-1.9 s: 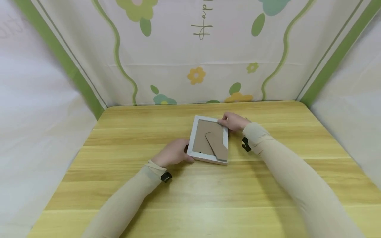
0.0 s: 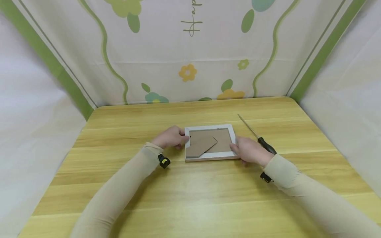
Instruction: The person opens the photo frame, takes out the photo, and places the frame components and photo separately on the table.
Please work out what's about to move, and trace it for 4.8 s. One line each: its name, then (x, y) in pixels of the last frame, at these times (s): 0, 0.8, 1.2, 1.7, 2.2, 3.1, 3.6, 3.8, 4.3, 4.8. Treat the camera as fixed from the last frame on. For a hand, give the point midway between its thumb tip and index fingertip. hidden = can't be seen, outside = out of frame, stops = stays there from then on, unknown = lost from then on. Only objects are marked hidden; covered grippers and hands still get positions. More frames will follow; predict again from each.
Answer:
black and yellow screwdriver: (259, 138) (259, 138) (259, 138) (245, 139) (243, 126) (212, 131) (192, 139) (190, 135) (170, 131) (167, 132)
right hand: (234, 148) (238, 137) (258, 129) (260, 143) (267, 128) (230, 135) (230, 140) (229, 135) (225, 123) (217, 122)

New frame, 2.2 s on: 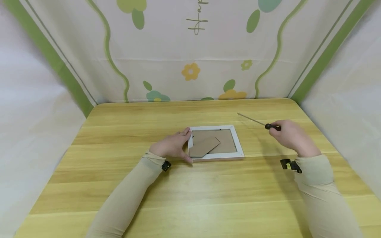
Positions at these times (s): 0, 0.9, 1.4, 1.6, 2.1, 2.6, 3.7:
black and yellow screwdriver: (264, 125) (241, 129) (225, 137) (225, 133) (213, 127) (203, 128) (194, 128)
right hand: (270, 128) (234, 135) (234, 140) (233, 135) (230, 123) (222, 122) (213, 119)

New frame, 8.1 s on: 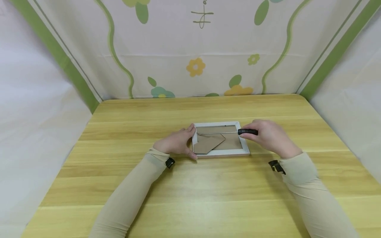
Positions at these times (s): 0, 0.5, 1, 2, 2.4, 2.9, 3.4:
black and yellow screwdriver: (234, 132) (233, 133) (230, 130) (215, 116) (208, 115) stops
right hand: (243, 135) (242, 135) (239, 133) (226, 116) (218, 113) stops

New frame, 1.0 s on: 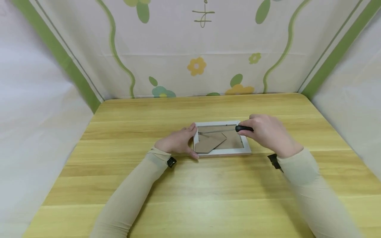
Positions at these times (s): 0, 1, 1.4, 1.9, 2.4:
black and yellow screwdriver: (232, 130) (217, 115) (210, 115) stops
right hand: (240, 133) (227, 116) (219, 113) stops

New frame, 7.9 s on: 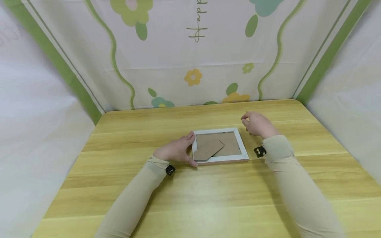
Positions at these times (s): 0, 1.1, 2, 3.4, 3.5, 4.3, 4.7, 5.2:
white photo frame: (219, 145) (217, 143) (211, 136) (202, 128) (203, 130) (207, 143) (213, 145) (215, 145)
left hand: (197, 150) (196, 155) (189, 142) (176, 113) (176, 114) (189, 134) (197, 140) (198, 135)
right hand: (243, 120) (236, 131) (233, 129) (225, 133) (223, 133) (220, 143) (225, 147) (230, 150)

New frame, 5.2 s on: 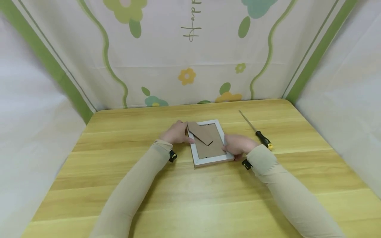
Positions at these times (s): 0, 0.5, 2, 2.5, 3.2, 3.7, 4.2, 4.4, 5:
black and yellow screwdriver: (257, 132) (257, 132) (250, 138) (227, 154) (219, 151) (219, 149) (213, 148) (211, 147) (208, 146)
right hand: (224, 148) (232, 139) (259, 144) (231, 158) (226, 156) (223, 155) (224, 161) (223, 161) (221, 161)

